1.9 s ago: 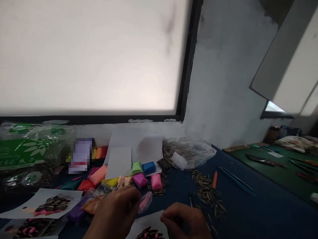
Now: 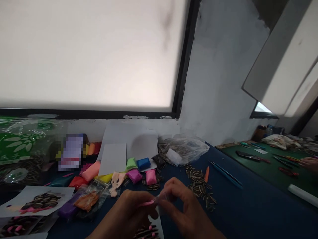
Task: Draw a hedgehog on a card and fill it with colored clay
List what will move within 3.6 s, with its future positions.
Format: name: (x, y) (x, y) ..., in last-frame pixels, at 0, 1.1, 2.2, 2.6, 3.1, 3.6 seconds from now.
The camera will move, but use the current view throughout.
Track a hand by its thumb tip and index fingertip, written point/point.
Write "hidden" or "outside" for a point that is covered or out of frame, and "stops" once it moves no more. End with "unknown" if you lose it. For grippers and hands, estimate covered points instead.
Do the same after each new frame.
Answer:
hedgehog card with seeds and pink clay: (148, 228) (148, 228) (148, 228) (148, 228) (136, 236) (135, 235)
small clear bag of pink clay: (152, 202) (157, 191) (158, 186) stops
left hand: (160, 202)/(159, 218) (115, 200)/(121, 196) (108, 217)/(112, 219) (104, 218)/(111, 217) (104, 217)/(109, 221) (115, 217)/(114, 218)
right hand: (159, 198)/(161, 200) (162, 186)/(162, 188) (168, 194)/(163, 196) (161, 206)/(160, 213) (159, 206)/(161, 215) (156, 212)/(157, 220)

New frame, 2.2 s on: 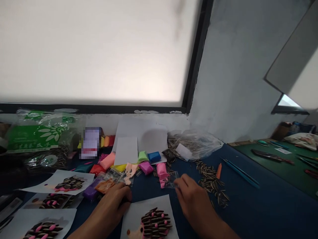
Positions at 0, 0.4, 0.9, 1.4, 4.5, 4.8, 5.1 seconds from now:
hedgehog card with seeds and pink clay: (150, 222) (150, 222) (150, 221) (150, 220) (36, 229) stops
small clear bag of pink clay: (168, 179) (169, 180) (169, 180) (169, 180) (169, 180) (168, 181) (167, 187)
left hand: (123, 203)/(127, 205) (120, 203)/(125, 203) (120, 203)/(124, 206) (129, 203)/(128, 204) (143, 178)/(149, 184) (144, 189)/(152, 193) (145, 188)/(152, 191)
right hand: (178, 188)/(173, 189) (172, 199)/(170, 204) (170, 198)/(171, 206) (167, 203)/(168, 210) unknown

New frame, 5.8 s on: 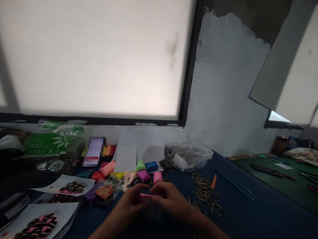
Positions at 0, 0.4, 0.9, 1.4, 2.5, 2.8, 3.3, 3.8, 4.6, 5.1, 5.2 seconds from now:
small clear bag of pink clay: (151, 204) (148, 210) (146, 210) (145, 206) (130, 199) (131, 197) (126, 201) (122, 196) (134, 190) (123, 185) (123, 186)
left hand: (154, 203)/(153, 190) (153, 194)/(147, 204) (151, 194)/(146, 202) (151, 196)/(146, 196) (137, 179)/(132, 188) (135, 178)/(131, 187) (140, 180)/(129, 190) (135, 175)/(125, 187) (127, 191)/(136, 193) (130, 194)/(138, 196) (134, 194)/(142, 186)
right hand: (152, 198)/(150, 197) (151, 200)/(148, 203) (148, 199)/(150, 206) (152, 195)/(152, 198) (135, 188)/(138, 189) (135, 195)/(136, 199) (133, 194)/(137, 198) (137, 185)/(135, 192) (150, 181)/(147, 185) (160, 200)/(156, 204) (159, 200)/(155, 203)

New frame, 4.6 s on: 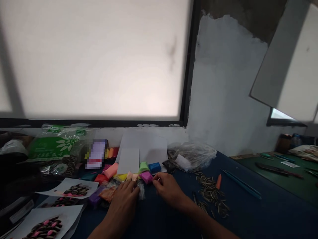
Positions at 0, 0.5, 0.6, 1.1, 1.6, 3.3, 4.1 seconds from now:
small clear bag of pink clay: (138, 191) (127, 187) (127, 188) (133, 190) (140, 193) (132, 184) (132, 184)
blank white card: (129, 161) (129, 161) (129, 161) (129, 161) (129, 161) (160, 199) outside
left hand: (131, 193)/(140, 195) (135, 196)/(142, 198) (138, 196)/(145, 188) (144, 201)/(146, 183) (134, 186)/(132, 176) (146, 193)/(143, 199) (149, 229)/(149, 233)
right hand: (154, 182)/(151, 187) (165, 201)/(161, 205) (164, 201)/(160, 204) (164, 200)/(161, 202) (163, 201)/(159, 200) (163, 173)/(160, 180) (173, 222)/(173, 221)

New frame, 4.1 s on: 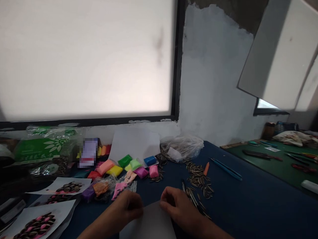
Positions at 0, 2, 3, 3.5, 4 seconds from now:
blank white card: (149, 224) (154, 202) (155, 213) (152, 222) (150, 220)
left hand: (141, 214)/(141, 217) (143, 198)/(151, 187) (144, 213)/(150, 189) (133, 218)/(141, 217) (134, 206)/(135, 213)
right hand: (163, 205)/(162, 205) (155, 216)/(150, 216) (164, 196)/(163, 198) (159, 187)/(159, 196) (158, 181)/(153, 186)

